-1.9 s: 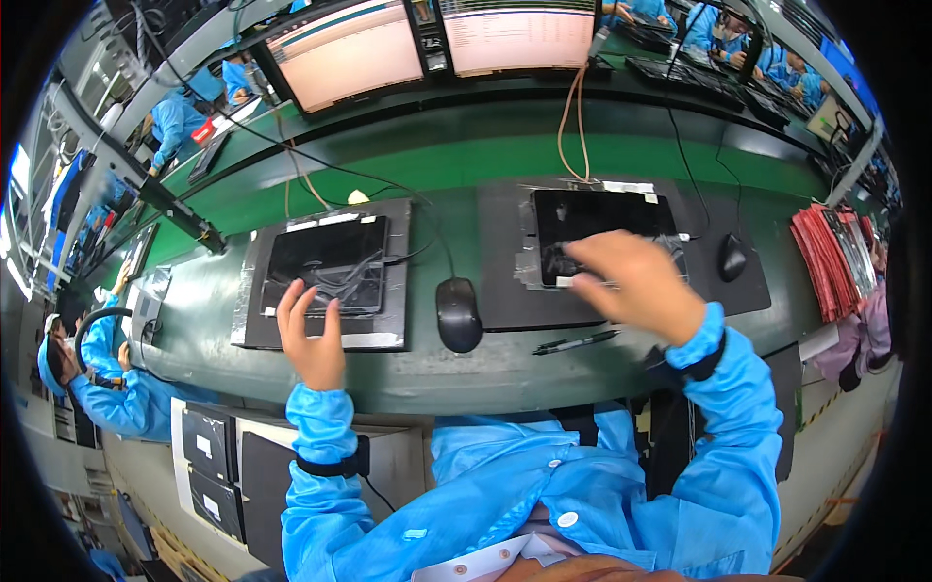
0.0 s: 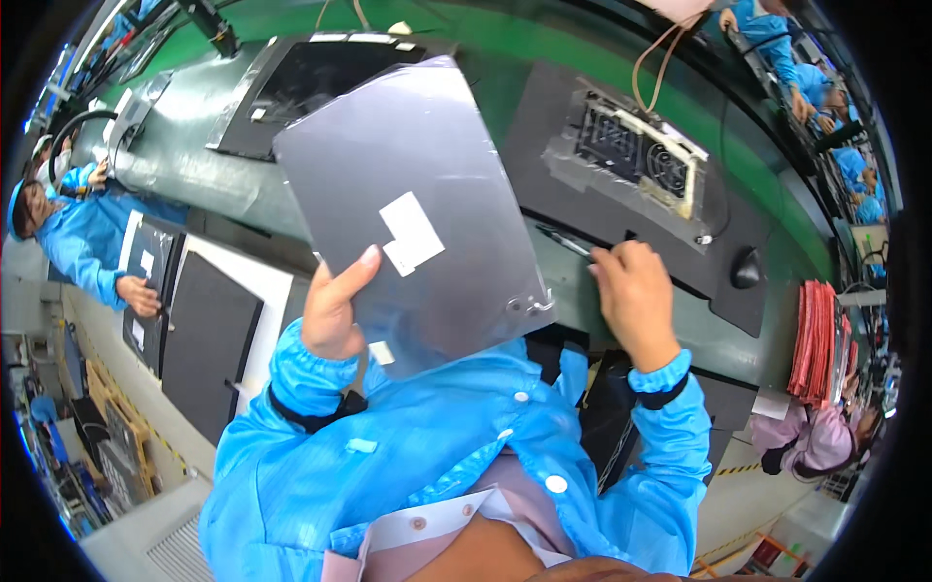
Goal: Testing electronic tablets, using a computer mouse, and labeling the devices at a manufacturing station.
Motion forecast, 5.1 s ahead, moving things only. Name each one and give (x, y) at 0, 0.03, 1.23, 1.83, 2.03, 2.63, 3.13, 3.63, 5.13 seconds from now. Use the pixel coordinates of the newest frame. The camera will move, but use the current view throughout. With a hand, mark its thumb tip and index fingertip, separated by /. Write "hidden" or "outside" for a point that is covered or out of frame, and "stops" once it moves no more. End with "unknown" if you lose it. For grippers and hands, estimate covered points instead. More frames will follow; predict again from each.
tablet with white labels on grey back: (415, 218) (412, 222) (396, 249) (203, 316) (213, 304) stops
black pen: (568, 243) (573, 246) (588, 308) (583, 292) (592, 303) (588, 258) (605, 262) stops
left hand: (369, 248)/(380, 221) (372, 252)/(383, 222) (356, 271)/(378, 246) (190, 327)/(197, 327) (212, 340)/(169, 337) (289, 276)/(277, 254) (556, 306)/(575, 285) (553, 305)/(571, 283) (558, 297)/(573, 275)
right hand: (599, 272)/(603, 259) (601, 273)/(607, 262) (585, 295)/(591, 256) (570, 268)/(576, 242) (585, 278)/(590, 254) (600, 280)/(624, 267) (584, 295)/(593, 281) (754, 266)/(776, 266) (745, 262)/(762, 258)

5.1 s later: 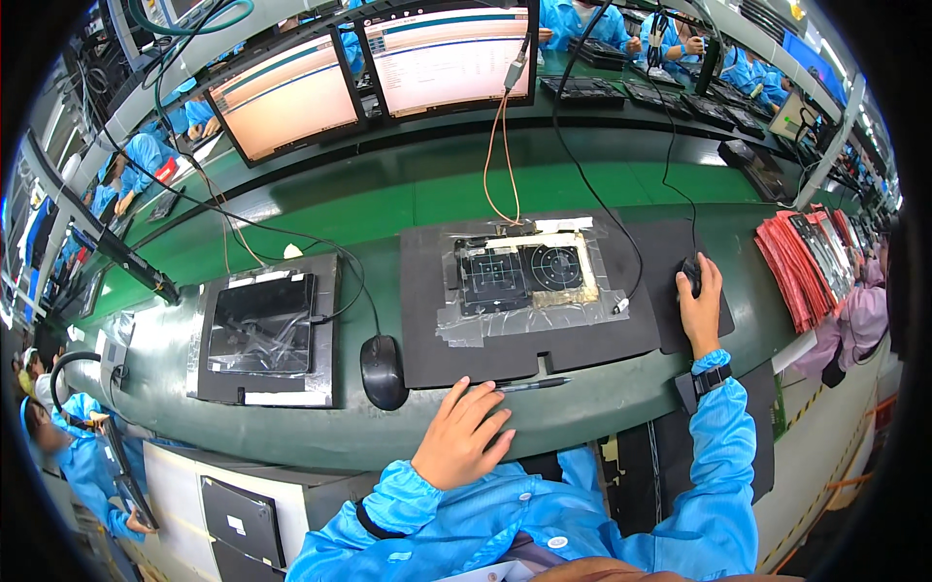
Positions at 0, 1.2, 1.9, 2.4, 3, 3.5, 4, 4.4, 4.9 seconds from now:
black tablet in protective film: (763, 175) (763, 175) (763, 175) (763, 175) (714, 130) (730, 92) (797, 293) (786, 319) (784, 315)
black foam tray: (756, 170) (756, 170) (756, 170) (737, 158) (722, 160) (720, 156) (755, 272) (743, 275) (737, 282)
left hand: (506, 435)/(507, 414) (495, 419)/(491, 375) (497, 436)/(487, 384) (487, 440)/(476, 403) (472, 435)/(461, 412) (484, 436)/(478, 398) (473, 431)/(484, 403) (476, 430)/(486, 405) (468, 428)/(481, 402)
right hand: (682, 277)/(698, 258) (695, 266)/(706, 257) (716, 249)/(721, 244) (754, 175)/(752, 193) (737, 176)/(736, 184) (761, 180)/(755, 184) (812, 312)/(803, 308) (796, 316)/(785, 320) (795, 313)/(804, 317)

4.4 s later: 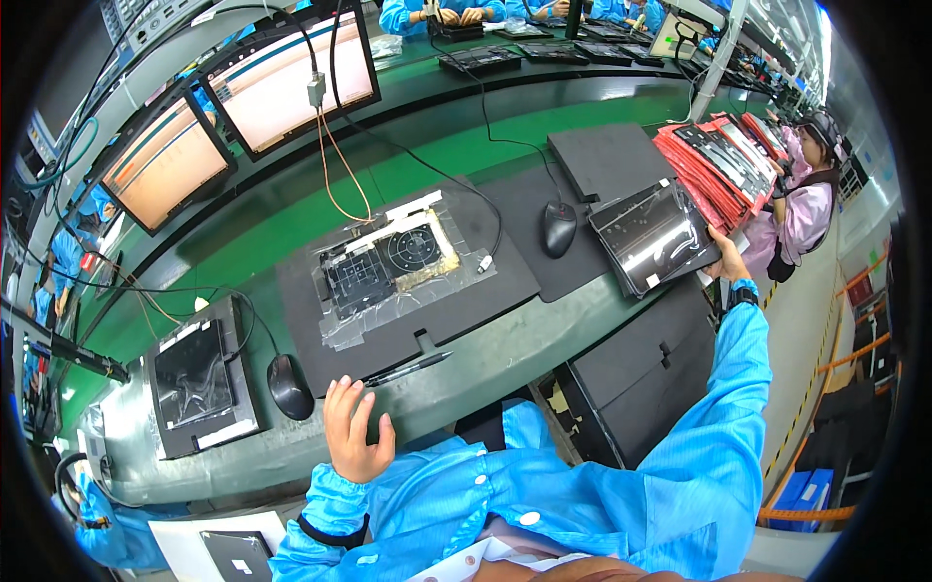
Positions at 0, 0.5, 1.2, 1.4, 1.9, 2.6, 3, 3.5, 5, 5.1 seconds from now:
black tablet in protective film: (655, 236) (653, 241) (666, 209) (625, 215) (272, 397) (315, 445) (317, 459) (322, 461) (378, 341) (415, 276)
black USB cable with white-tagged plug: (486, 262) (486, 262) (486, 262) (486, 262) (486, 262) (386, 400) (363, 434) (367, 444) (486, 262) (504, 227)
left hand: (380, 419)/(372, 394) (372, 418)/(366, 392) (392, 413)/(383, 388) (390, 436)/(384, 406) (323, 475)/(304, 435) (267, 508)/(275, 459) (264, 517)/(267, 461) (266, 514)/(271, 461) (303, 405)/(299, 370) (359, 411)/(321, 367)
right hand: (709, 225)/(699, 231) (704, 223)/(717, 223) (682, 235)/(689, 221) (668, 263)/(674, 247) (374, 482)/(353, 464) (401, 408)/(387, 394) (382, 439)/(369, 426) (386, 445)/(375, 433) (483, 282)/(467, 278) (498, 239)/(480, 243)

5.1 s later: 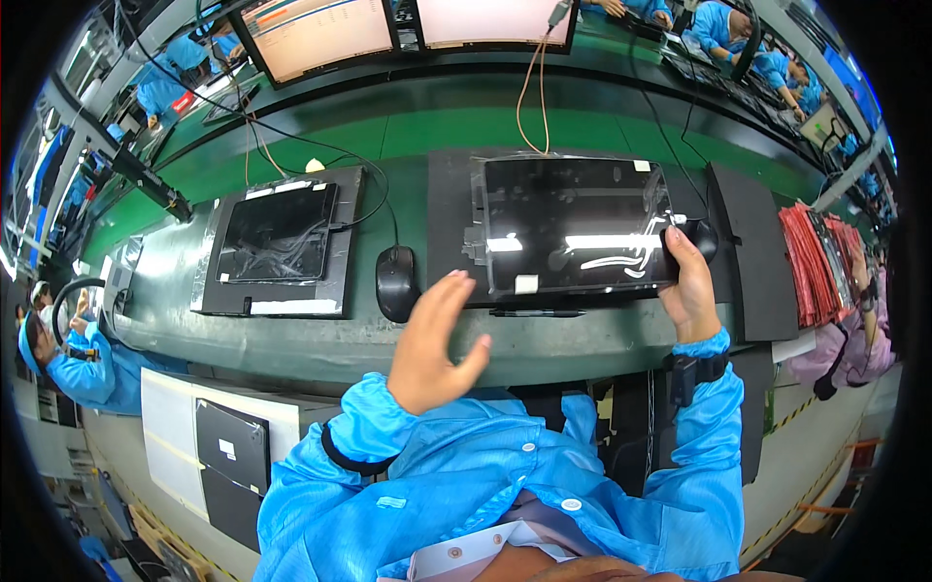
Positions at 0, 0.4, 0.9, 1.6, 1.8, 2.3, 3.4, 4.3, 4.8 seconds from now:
black tablet in protective film: (277, 234) (277, 234) (277, 234) (277, 234) (277, 234) (277, 234) (271, 240) (445, 251) (773, 272)
black USB cable with white-tagged plug: (679, 220) (650, 213) stops
left hand: (480, 335)/(465, 273) (511, 344)/(497, 286) (512, 348)/(502, 291) (509, 275)/(493, 196) (514, 272)/(490, 196) (510, 359)/(513, 295) (253, 289)/(286, 283) (413, 370)/(419, 321) (459, 354)/(465, 342)
right hand: (670, 228)/(651, 224) (652, 213)/(639, 211) (622, 267)/(639, 225) (621, 266)/(640, 232) (619, 267)/(633, 232) (625, 280)/(646, 246) (333, 227)/(342, 214) (583, 263)/(554, 261) (800, 314)/(796, 305)

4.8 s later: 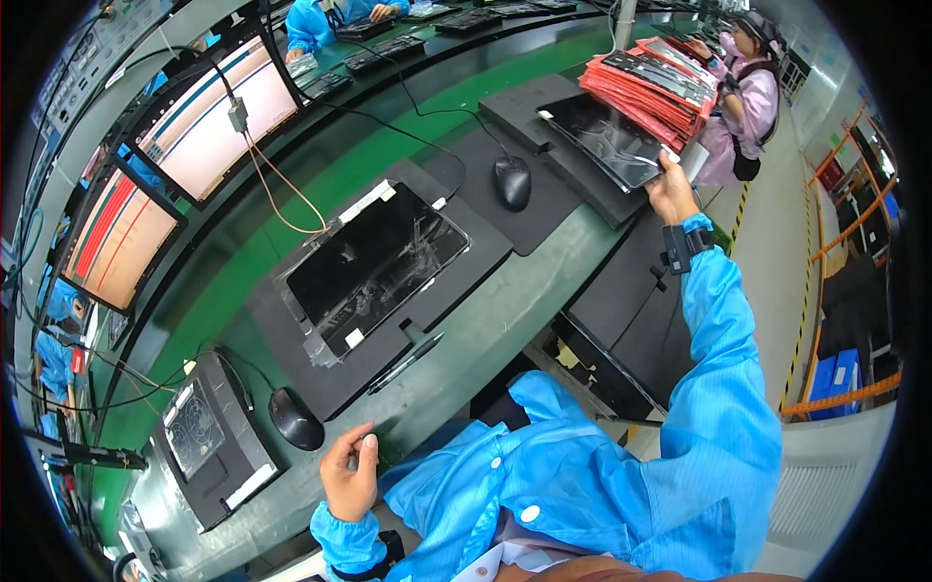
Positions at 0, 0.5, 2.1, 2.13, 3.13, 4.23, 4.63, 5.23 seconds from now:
left hand: (372, 441)/(372, 428) (380, 422)/(347, 390) (401, 409)/(357, 381) (400, 409)/(357, 381) (391, 416)/(353, 393) outside outside outside
right hand: (662, 148)/(653, 144) (593, 202)/(603, 164) (442, 298)/(423, 266) (443, 295)/(426, 263) (443, 279)/(433, 254) (449, 277)/(444, 258) (452, 277)/(447, 261) (455, 279)/(449, 268)

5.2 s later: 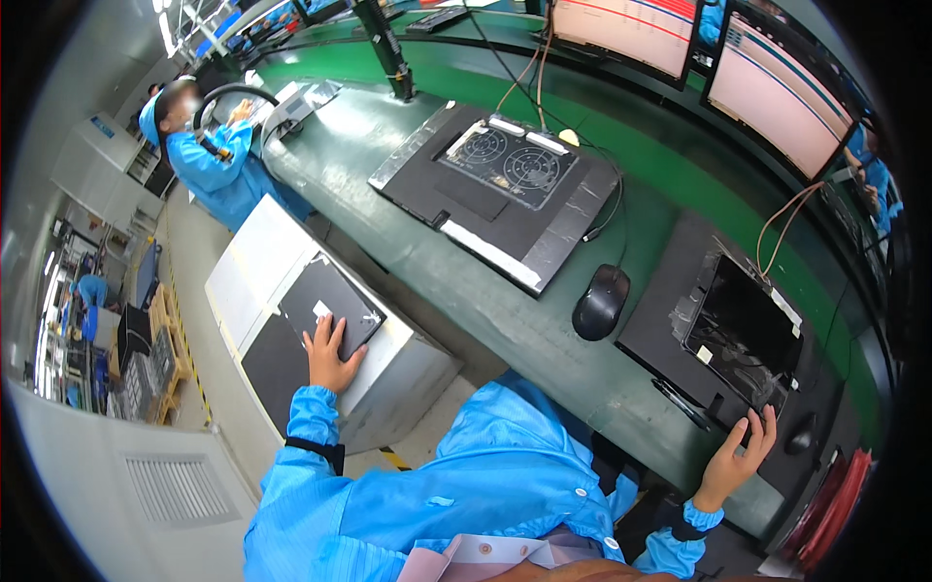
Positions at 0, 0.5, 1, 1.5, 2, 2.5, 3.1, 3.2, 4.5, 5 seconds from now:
left hand: (364, 352)/(343, 320) (365, 344)/(340, 317) (447, 314)/(443, 299) (617, 401)/(607, 399) (619, 397)/(600, 394) (619, 394)/(602, 391) (618, 381)/(595, 381) (618, 381)/(596, 381) (623, 391)/(604, 388) (610, 417)/(594, 412)
right hand: (747, 423)/(753, 413) (746, 422)/(751, 414) (750, 423)/(754, 414) (751, 424)/(756, 418) (751, 423)/(755, 418) (752, 422)/(756, 417) (759, 421)/(768, 420) (760, 421)/(769, 421) (759, 421)/(769, 416) (696, 420)/(723, 395)

